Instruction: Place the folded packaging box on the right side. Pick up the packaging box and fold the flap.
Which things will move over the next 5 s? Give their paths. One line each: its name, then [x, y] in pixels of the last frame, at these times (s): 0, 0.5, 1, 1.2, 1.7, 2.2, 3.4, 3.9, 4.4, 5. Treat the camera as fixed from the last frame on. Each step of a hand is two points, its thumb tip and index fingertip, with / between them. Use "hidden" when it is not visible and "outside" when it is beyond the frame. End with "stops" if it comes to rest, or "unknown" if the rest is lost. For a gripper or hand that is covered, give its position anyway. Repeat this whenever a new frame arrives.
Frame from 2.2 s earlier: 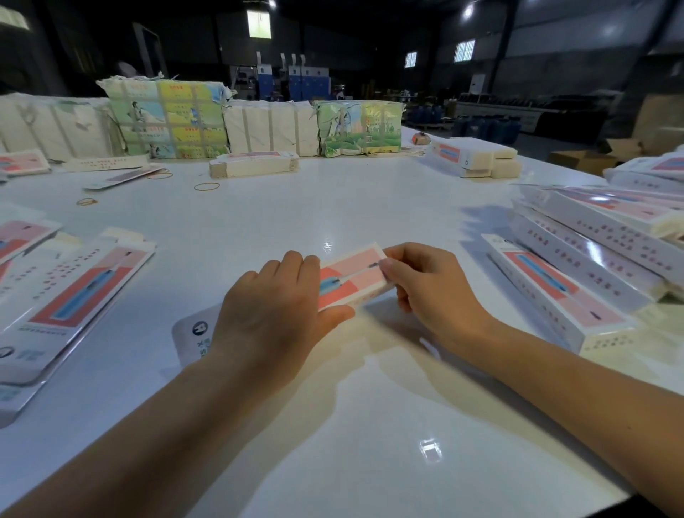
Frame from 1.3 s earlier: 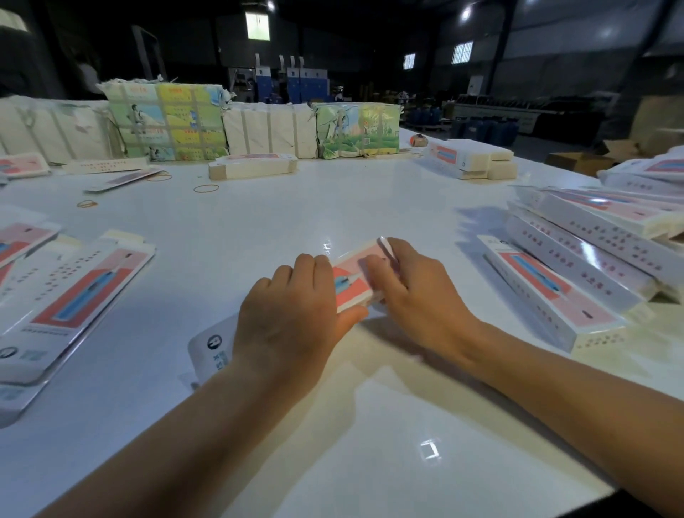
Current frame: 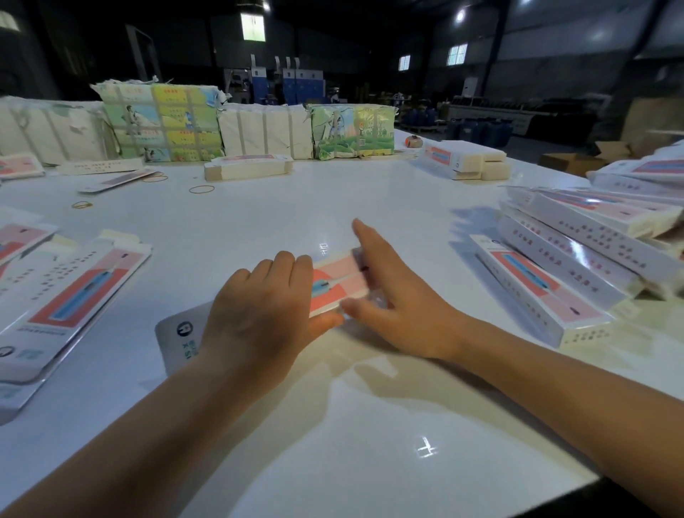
pink and white toothbrush box: [299, 299] [432, 151] outside [637, 183] stops
pink and white toothbrush box: [69, 299] [69, 299] [69, 299] [69, 299] [69, 299] [60, 319] [304, 309] [297, 293] [285, 278] [295, 286]
left hand: [340, 306]/[293, 280] [325, 298]/[307, 249] [346, 319]/[324, 297] [340, 320]/[329, 305] [329, 313]/[323, 300] [113, 304]/[61, 307] [325, 335]/[328, 271] [343, 310]/[297, 273] [330, 289]/[287, 254] [340, 297]/[298, 259]
right hand: [336, 296]/[346, 215] [441, 188]/[424, 157] outside [540, 152]/[529, 137] [356, 311]/[343, 309] [365, 321]/[352, 318] [390, 256]/[390, 272] [386, 250]/[376, 269] [392, 246]/[382, 240] [383, 252]/[374, 239]

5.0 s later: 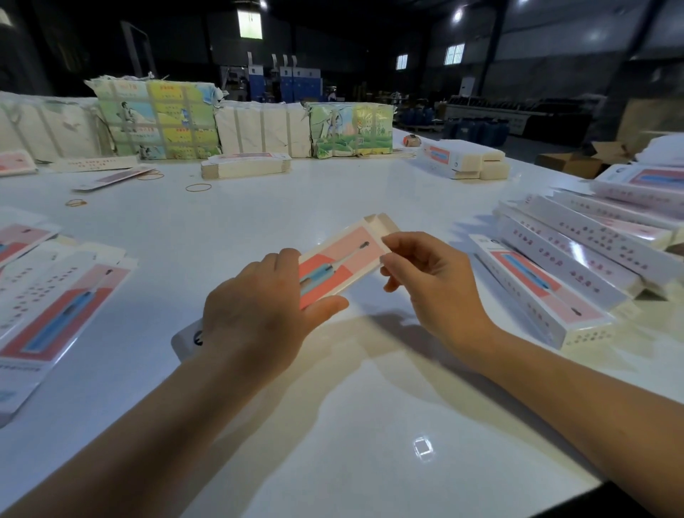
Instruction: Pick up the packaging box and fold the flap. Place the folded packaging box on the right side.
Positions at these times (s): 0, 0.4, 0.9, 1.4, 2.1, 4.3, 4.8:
pink and white toothbrush box: [297, 288] [301, 296] [299, 294] [311, 302] [308, 302] [652, 196] [623, 197]
left hand: [343, 299]/[300, 260] [353, 310]/[299, 287] [350, 303]/[310, 266] [362, 309]/[320, 274] [358, 311]/[311, 277] [312, 341]/[312, 308] [337, 313]/[332, 292]
right hand: [386, 253]/[378, 240] [386, 256]/[371, 253] [382, 245]/[415, 201] [376, 262]/[372, 264] [397, 256]/[372, 250] [681, 218]/[664, 190] [400, 224]/[386, 218]

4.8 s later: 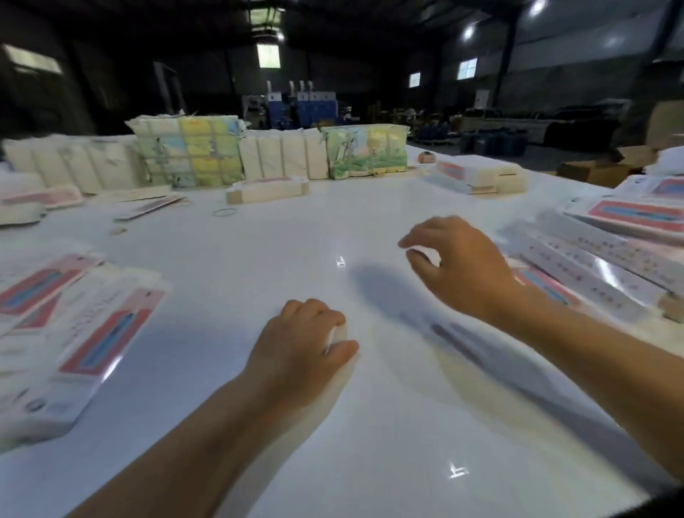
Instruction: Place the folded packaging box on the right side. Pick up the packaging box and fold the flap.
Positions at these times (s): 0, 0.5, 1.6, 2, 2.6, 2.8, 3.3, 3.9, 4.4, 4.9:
pink and white toothbrush box: [96, 344] [96, 344] [92, 355] [120, 323] [318, 347] [313, 349] [322, 312] [313, 310] [322, 317] [334, 312]
left hand: [354, 333]/[349, 312] [332, 293]/[320, 277] [146, 342]/[99, 331] [135, 267]/[129, 277] [325, 285]/[328, 306] [324, 280]/[325, 298] [375, 328]/[340, 286] [371, 309]/[326, 292] [382, 317]/[335, 297] [396, 319]/[345, 288]
right hand: [412, 247]/[399, 240] [400, 317]/[388, 320] [398, 314]/[387, 319] [392, 307]/[383, 313] [405, 291]/[396, 299] [388, 291]/[372, 278] [406, 283]/[392, 263] [399, 277]/[392, 247] [403, 283]/[386, 289] [392, 276]/[393, 278]

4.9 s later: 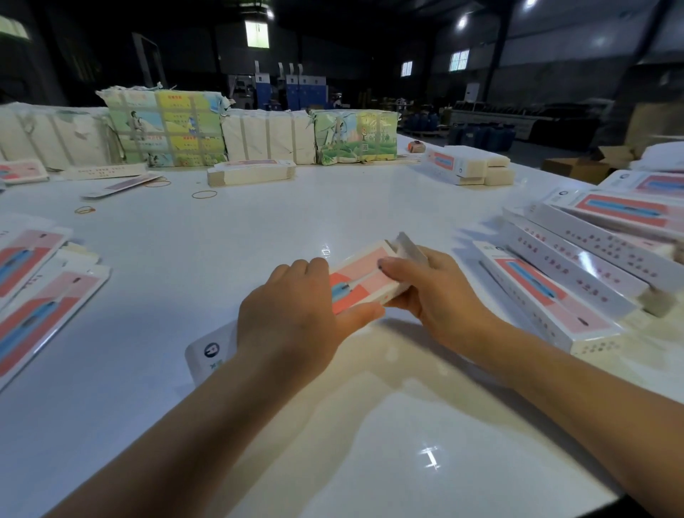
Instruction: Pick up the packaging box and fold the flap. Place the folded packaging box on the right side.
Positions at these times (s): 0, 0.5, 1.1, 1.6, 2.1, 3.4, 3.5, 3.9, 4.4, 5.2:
pink and white toothbrush box: [315, 301] [310, 306] [315, 313] [300, 308] [298, 310] [659, 183] stops
pink and white toothbrush box: [11, 264] [11, 264] [11, 264] [11, 264] [11, 264] [11, 264] [11, 264] [11, 264] outside [131, 211]
left hand: [382, 309]/[329, 276] [383, 315]/[328, 268] [381, 316]/[325, 298] [368, 300]/[312, 269] [362, 313]/[308, 286] [356, 314]/[349, 298] [350, 317]/[343, 298] [276, 270]/[264, 261] [40, 306]/outside [74, 179]/[92, 192]
right hand: [379, 265]/[379, 266] [397, 262]/[365, 269] [396, 262]/[384, 277] [383, 258]/[389, 267] [358, 311]/[347, 243] [400, 259]/[392, 267] [381, 300]/[381, 311] [383, 319]/[374, 322] [385, 321]/[372, 323] [373, 303]/[364, 306]

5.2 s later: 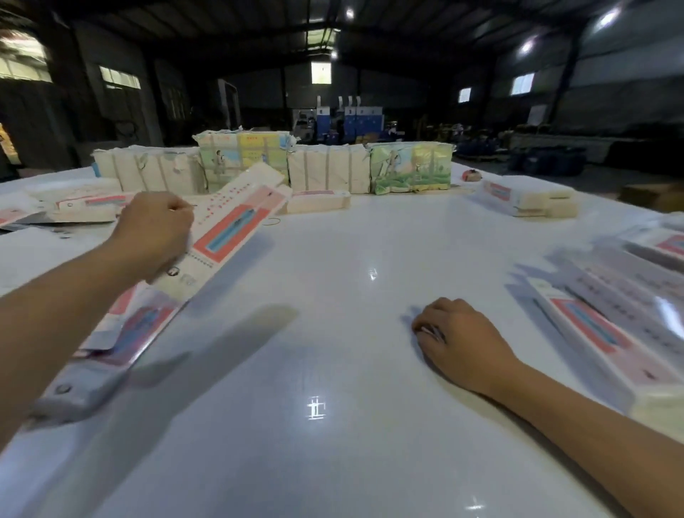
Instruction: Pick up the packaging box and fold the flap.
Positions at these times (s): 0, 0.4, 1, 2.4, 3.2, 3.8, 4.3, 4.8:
pink and white toothbrush box: [219, 232] [355, 334] [349, 326] [347, 317] [339, 302] [353, 323] [357, 315] [366, 330]
left hand: [185, 206]/[195, 216] [339, 302]/[332, 330] [405, 345]/[364, 282] [400, 333]/[352, 281] [378, 318]/[341, 292] [396, 350]/[348, 321] [408, 329]/[357, 301] [413, 349]/[363, 327]
right hand: [421, 325]/[412, 327] [429, 321]/[415, 317] [435, 291]/[436, 303] [417, 307]/[412, 290] [452, 270]/[460, 261] [436, 294]/[425, 277] [438, 276]/[473, 237] [429, 296]/[431, 317]

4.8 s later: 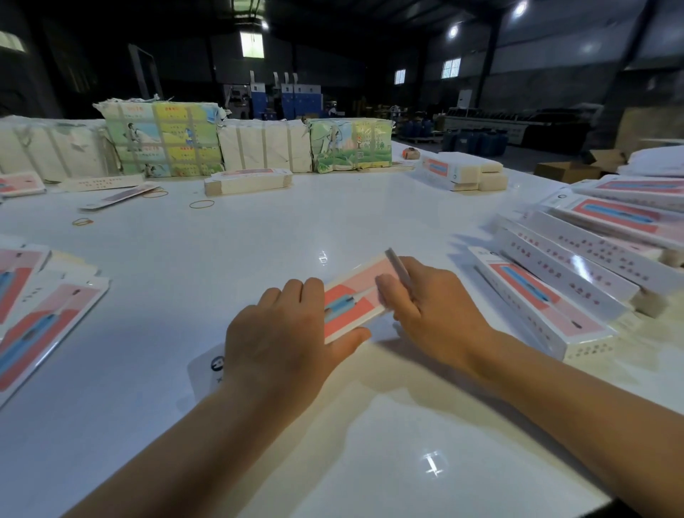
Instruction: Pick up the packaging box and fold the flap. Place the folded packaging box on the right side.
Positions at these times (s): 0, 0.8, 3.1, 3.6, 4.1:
pink and white toothbrush box: [315, 318] [306, 312] [294, 309] [558, 105] outside
left hand: [366, 334]/[312, 316] [353, 328]/[300, 305] [341, 338]/[295, 296] unknown
right hand: [380, 276]/[383, 298] [394, 268]/[369, 257] [365, 315]/[353, 239] [598, 128]/[599, 104] outside

